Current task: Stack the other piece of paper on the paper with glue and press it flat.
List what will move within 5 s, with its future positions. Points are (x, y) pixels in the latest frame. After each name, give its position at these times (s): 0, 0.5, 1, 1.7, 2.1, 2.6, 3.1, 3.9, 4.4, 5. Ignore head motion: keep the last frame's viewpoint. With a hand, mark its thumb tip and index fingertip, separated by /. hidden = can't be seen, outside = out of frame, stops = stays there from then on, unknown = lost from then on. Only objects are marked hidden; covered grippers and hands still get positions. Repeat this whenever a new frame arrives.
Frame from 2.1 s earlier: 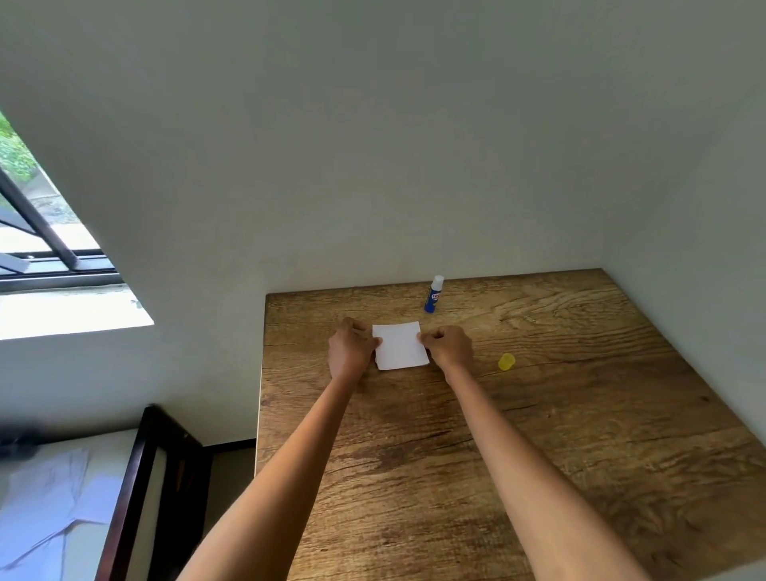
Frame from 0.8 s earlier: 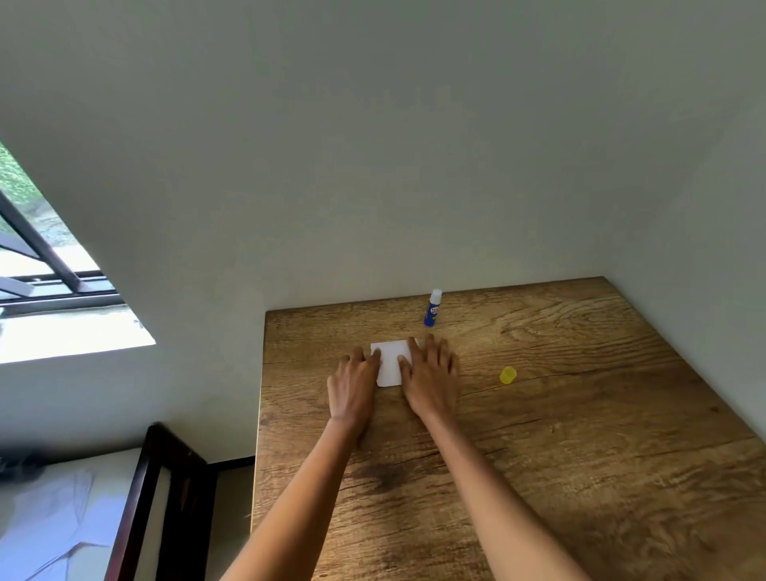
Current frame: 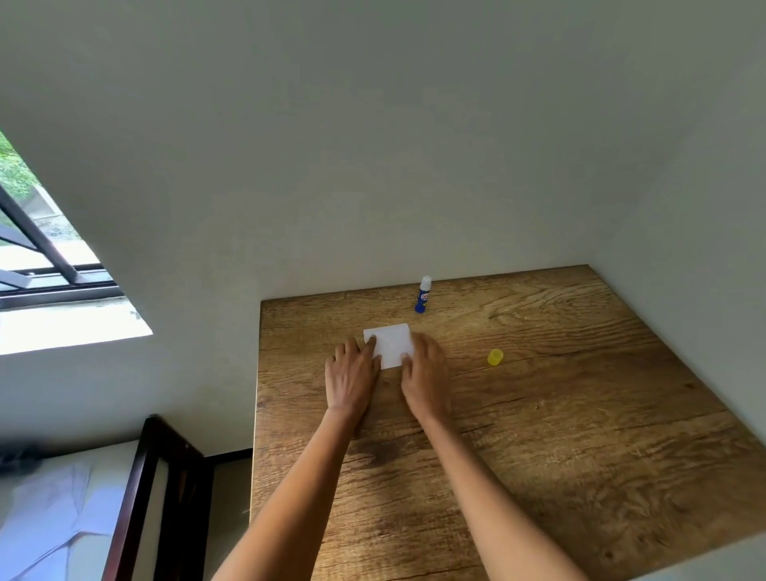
white square paper stack: (390, 345) (388, 342) (390, 339) (396, 346) (396, 346) (391, 344) (392, 337) (379, 339) (374, 351) (371, 339)
left hand: (377, 353)/(367, 332) (369, 353)/(368, 328) (379, 349)/(374, 326) (370, 362)/(359, 348) (380, 365)/(370, 343) (371, 347)/(356, 343) (378, 322)/(366, 325) (365, 303)/(370, 311) (388, 315)/(384, 313) (368, 301)/(368, 309)
right hand: (404, 353)/(412, 331) (390, 354)/(396, 329) (383, 349)/(383, 326) (405, 359)/(421, 338) (408, 364)/(422, 345) (403, 357)/(418, 339) (415, 317)/(413, 322) (402, 329)/(403, 333) (391, 324)/(392, 329) (393, 345)/(394, 349)

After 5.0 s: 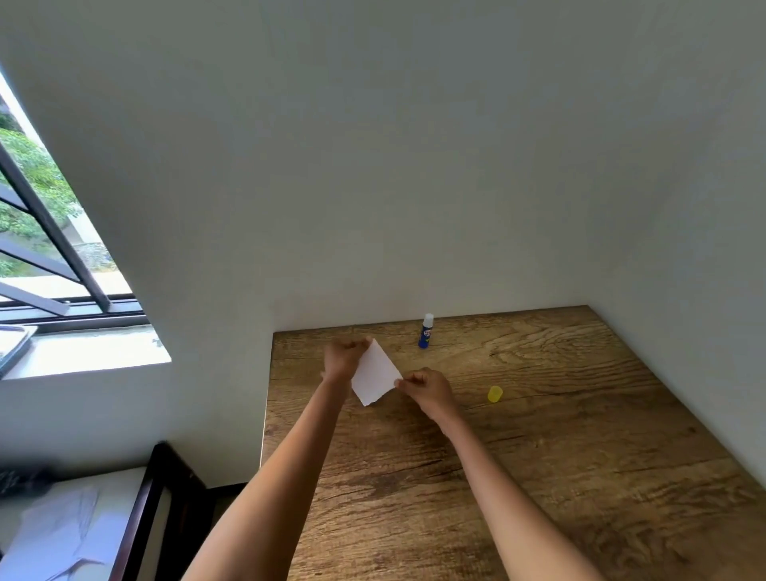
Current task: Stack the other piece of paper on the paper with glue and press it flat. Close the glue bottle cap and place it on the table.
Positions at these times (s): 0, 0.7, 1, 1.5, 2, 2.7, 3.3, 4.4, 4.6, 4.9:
blue glue stick: (426, 331) (426, 331) (426, 331) (426, 331) (426, 331) (426, 331) (423, 302) (441, 234) (441, 229) (450, 220)
left hand: (373, 336)/(373, 343) (388, 343)/(384, 347) (371, 336)/(369, 341) (359, 345)/(359, 350) (357, 351)/(350, 343) (412, 343)/(405, 322) (427, 304)/(423, 300) (442, 241)/(451, 233) (443, 236)/(452, 229) (452, 224)/(459, 216)
right hand: (395, 378)/(396, 383) (391, 360)/(394, 364) (392, 372)/(393, 374) (398, 365)/(396, 369) (400, 351)/(402, 358) (436, 353)/(441, 348) (427, 328)/(424, 311) (422, 257)/(423, 260) (431, 256)/(432, 259) (433, 242)/(432, 246)

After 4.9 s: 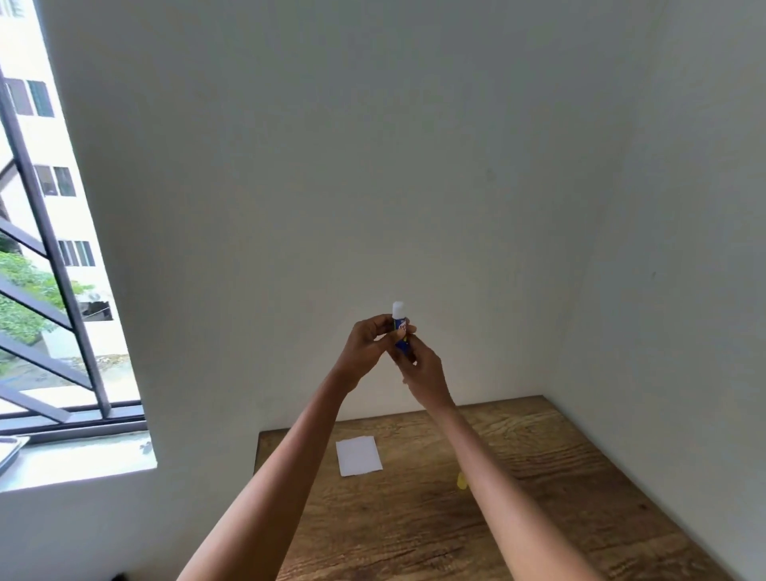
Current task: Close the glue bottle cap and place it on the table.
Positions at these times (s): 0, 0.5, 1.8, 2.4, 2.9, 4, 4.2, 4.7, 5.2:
blue glue stick: (401, 327) (413, 320) (451, 303) (450, 305) (450, 308) (454, 333) (447, 336) (442, 339) (453, 340)
left hand: (402, 330)/(407, 324) (415, 322)/(421, 316) (455, 302)/(462, 293) (455, 304)/(461, 294) (455, 310)/(460, 299) (455, 338)/(462, 321) (448, 341)/(456, 324) (444, 344)/(453, 332) (454, 346)/(460, 330)
right hand: (390, 343)/(390, 346) (404, 335)/(411, 339) (445, 320)/(451, 320) (438, 324)/(451, 325) (444, 326)/(451, 324) (442, 343)/(456, 338) (445, 351)/(439, 346) (438, 357)/(435, 356) (448, 351)/(450, 336)

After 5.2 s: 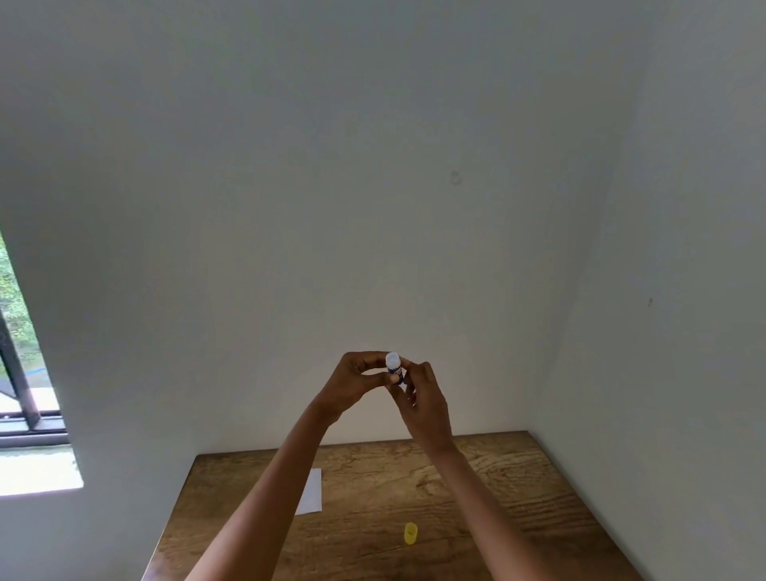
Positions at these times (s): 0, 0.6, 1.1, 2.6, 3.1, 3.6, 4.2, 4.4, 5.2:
blue glue stick: (395, 368) (399, 381) (394, 378) (368, 410) (374, 501) (366, 464) (343, 438) (334, 435) (340, 443)
yellow glue cap: (410, 533) (410, 533) (410, 533) (410, 533) (408, 532) (398, 443) (350, 421) (341, 422) (345, 412)
left hand: (396, 376)/(404, 356) (397, 393)/(403, 376) (393, 390)/(399, 373) (368, 419)/(374, 406) (377, 500)/(376, 495) (369, 465)/(369, 459) (348, 437)/(352, 433) (338, 434)/(345, 429) (342, 439)/(351, 436)
right hand: (388, 381)/(394, 363) (389, 391)/(401, 392) (379, 392)/(393, 388) (364, 438)/(372, 418) (407, 547)/(409, 511) (396, 442)/(402, 435) (352, 420)/(358, 414) (338, 421)/(347, 405) (353, 409)/(353, 405)

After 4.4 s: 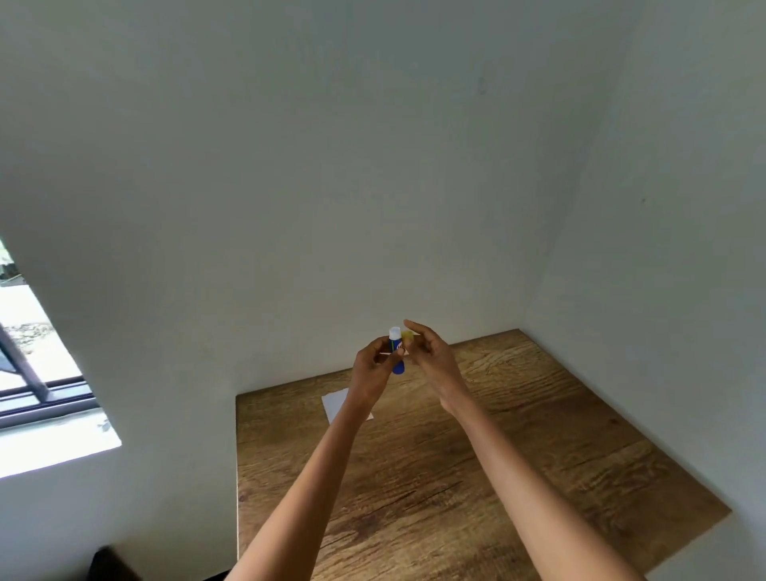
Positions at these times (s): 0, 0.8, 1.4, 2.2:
blue glue stick: (396, 350) (405, 355) (416, 358) (400, 362)
left hand: (402, 348)/(403, 344) (409, 351)/(412, 348) (418, 351)/(424, 353) (393, 367)/(390, 355)
right hand: (402, 337)/(403, 323) (416, 324)/(415, 321) (427, 343)/(415, 328) (400, 353)/(402, 340)

